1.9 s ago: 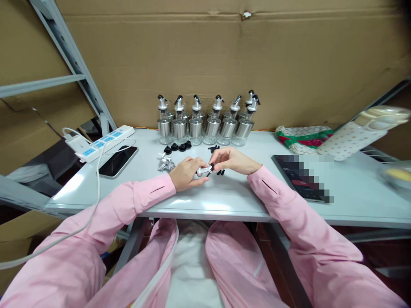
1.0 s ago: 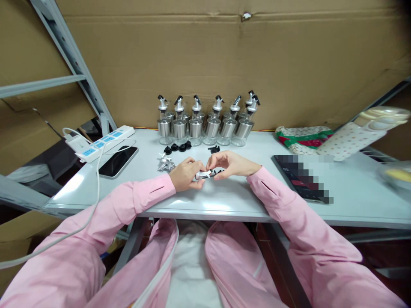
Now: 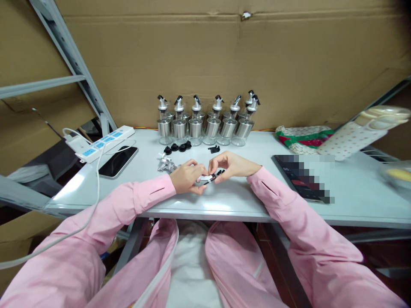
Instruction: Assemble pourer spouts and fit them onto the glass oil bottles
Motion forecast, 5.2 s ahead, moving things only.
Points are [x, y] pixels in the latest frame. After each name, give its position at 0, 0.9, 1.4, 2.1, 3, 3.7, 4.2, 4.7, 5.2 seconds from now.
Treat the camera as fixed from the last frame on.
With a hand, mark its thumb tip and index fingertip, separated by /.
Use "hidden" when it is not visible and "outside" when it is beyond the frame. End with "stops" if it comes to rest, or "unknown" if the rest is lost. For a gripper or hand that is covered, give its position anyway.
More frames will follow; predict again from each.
silver pourer spout with black lever and stopper: [206, 180] [207, 181] [205, 172] [208, 168] [208, 158] [208, 165] [199, 156] [192, 126] [221, 134]
glass oil bottle with steel sleeve: hidden hidden hidden hidden hidden [205, 122] [210, 77] [217, 155] [208, 181]
left hand: [205, 185]/[205, 178] [206, 188]/[206, 181] [206, 186]/[209, 171] [208, 181]/[211, 176] [205, 171]/[208, 169] [203, 176]/[217, 170] [202, 169]/[207, 158] [191, 138]/[197, 120] [210, 149]/[220, 143]
right hand: [217, 186]/[214, 176] [216, 186]/[215, 177] [213, 173]/[209, 167] [210, 164]/[203, 162] [206, 161]/[206, 159] [202, 98]/[200, 101] [220, 38]/[222, 44] [228, 126]/[233, 110] [212, 162]/[221, 133]

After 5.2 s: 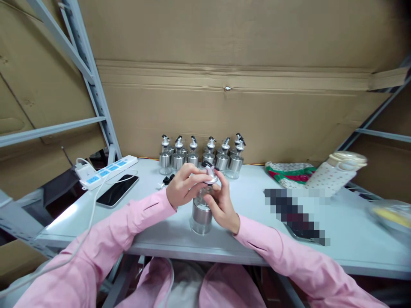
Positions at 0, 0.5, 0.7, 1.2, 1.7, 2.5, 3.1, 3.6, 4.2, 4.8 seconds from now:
silver pourer spout with black lever and stopper: [210, 175] [204, 180] [202, 181] [203, 187] [203, 190] [198, 133] [196, 138] stops
glass oil bottle with steel sleeve: [202, 215] [200, 215] [199, 218] [197, 222] [197, 224] [196, 156] stops
silver pourer spout body: hidden hidden hidden hidden hidden hidden hidden [175, 200] [201, 190] [197, 200]
left hand: [203, 185]/[211, 180] [200, 197]/[205, 182] [199, 205]/[204, 183] [208, 209]/[203, 191] [200, 206]/[203, 190] [214, 231]/[224, 224] [215, 232]/[223, 227] [213, 236]/[222, 236] [203, 200]/[205, 221] [199, 190]/[200, 207]
right hand: [206, 196]/[213, 170] [201, 203]/[209, 184] [201, 207]/[207, 183] [203, 204]/[206, 194] [205, 205]/[207, 199] [195, 142]/[197, 140] [194, 154]/[191, 146] [176, 208]/[176, 195] [196, 197]/[201, 190] [199, 193]/[202, 197]

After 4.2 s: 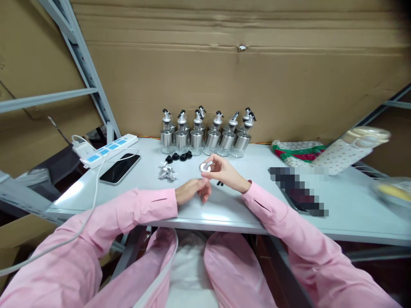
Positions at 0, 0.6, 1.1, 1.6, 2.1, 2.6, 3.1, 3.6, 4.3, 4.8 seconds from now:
silver pourer spout body: [206, 167] [202, 177] [205, 174] [204, 176] [205, 175] [205, 175] [205, 175] [205, 176] stops
small black spout cap: hidden hidden [222, 181] [222, 181] [222, 179] [211, 169] [209, 169] [208, 171] [210, 172] hidden
left hand: [208, 176]/[209, 196] [204, 167]/[204, 183] [210, 176]/[207, 186] [210, 174]/[206, 185] [210, 174]/[206, 185] [210, 174]/[207, 185] [211, 175]/[207, 190] [212, 178]/[204, 192] [212, 180]/[204, 194] [212, 179]/[206, 196]
right hand: [201, 174]/[206, 167] [204, 169]/[207, 174] [208, 169]/[207, 175] [227, 183]/[222, 181] [225, 181]/[222, 179] [213, 167]/[211, 165] [210, 171]/[210, 167] [208, 171]/[212, 174] [208, 168]/[206, 173] [210, 168]/[201, 177]

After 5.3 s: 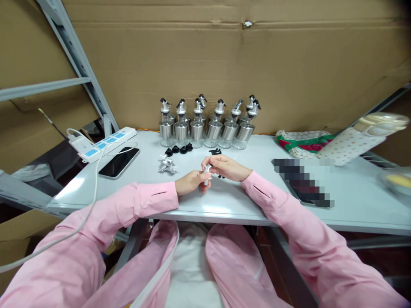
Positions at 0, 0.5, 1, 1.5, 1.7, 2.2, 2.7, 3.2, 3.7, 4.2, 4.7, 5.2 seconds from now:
silver pourer spout body: [207, 171] [206, 171] [207, 169] [217, 161] [216, 162] [218, 161] [215, 160] [218, 158] [218, 158] [215, 159] [208, 160] [208, 161]
black ribbed stopper: [169, 152] [169, 152] [169, 152] [169, 152] [169, 152] [169, 152] [169, 152] [172, 151] [189, 147] [202, 163] stops
left hand: [214, 171]/[206, 189] [212, 170]/[207, 187] [209, 165]/[210, 179] [191, 175]/[194, 171] [195, 174]/[192, 171] [199, 183]/[197, 182] [201, 179]/[199, 179] [176, 151]/[174, 146] [186, 151]/[190, 150] [201, 170]/[200, 164] [202, 172]/[200, 166] [203, 175]/[199, 165]
right hand: [210, 159]/[203, 169] [211, 165]/[203, 168] [208, 162]/[202, 165] [213, 148]/[211, 156] [212, 149]/[210, 157] [211, 148]/[210, 158] [211, 145]/[210, 157] [214, 143]/[212, 155] [214, 144]/[212, 154] [212, 149]/[214, 153] [211, 155]/[212, 155] [210, 161]/[209, 157]

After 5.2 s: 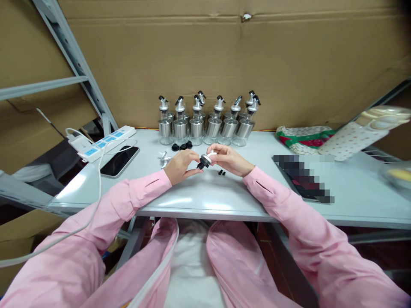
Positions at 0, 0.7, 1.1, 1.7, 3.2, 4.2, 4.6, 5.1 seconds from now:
black ribbed stopper: [203, 163] [201, 170] [202, 171] [203, 171] [201, 162] [206, 158] stops
left hand: [203, 172]/[199, 162] [204, 180]/[207, 163] [204, 181]/[206, 165] [205, 179]/[206, 166] [202, 168]/[206, 157] [200, 162]/[198, 154] [201, 164]/[198, 166] [200, 166]/[195, 166]
right hand: [209, 159]/[209, 154] [207, 163]/[204, 156] [206, 165]/[204, 159] [206, 166]/[205, 160] [202, 166]/[202, 158] [206, 154]/[200, 157] [208, 152]/[206, 155] [208, 153]/[206, 155]

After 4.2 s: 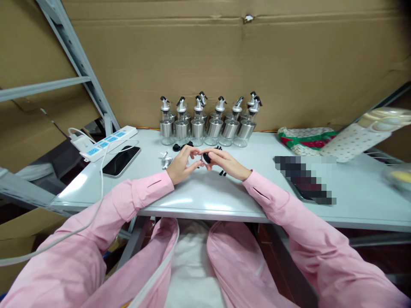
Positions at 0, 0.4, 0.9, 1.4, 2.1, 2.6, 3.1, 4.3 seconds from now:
silver pourer spout body: [205, 160] [203, 162] [202, 160] [199, 162] [201, 159] [203, 163] [202, 156] [199, 152]
left hand: [201, 162]/[200, 154] [202, 164]/[199, 166] [201, 166]/[196, 166] [199, 165]/[197, 171] [201, 161]/[195, 168] [202, 165]/[197, 169] [197, 159]/[195, 155] [201, 165]/[199, 152]
right hand: [207, 154]/[201, 157] [209, 152]/[207, 156] [209, 153]/[207, 155] [205, 161]/[199, 157] [206, 160]/[203, 159] [206, 160]/[206, 165] [207, 156]/[210, 159] [205, 160]/[204, 159]

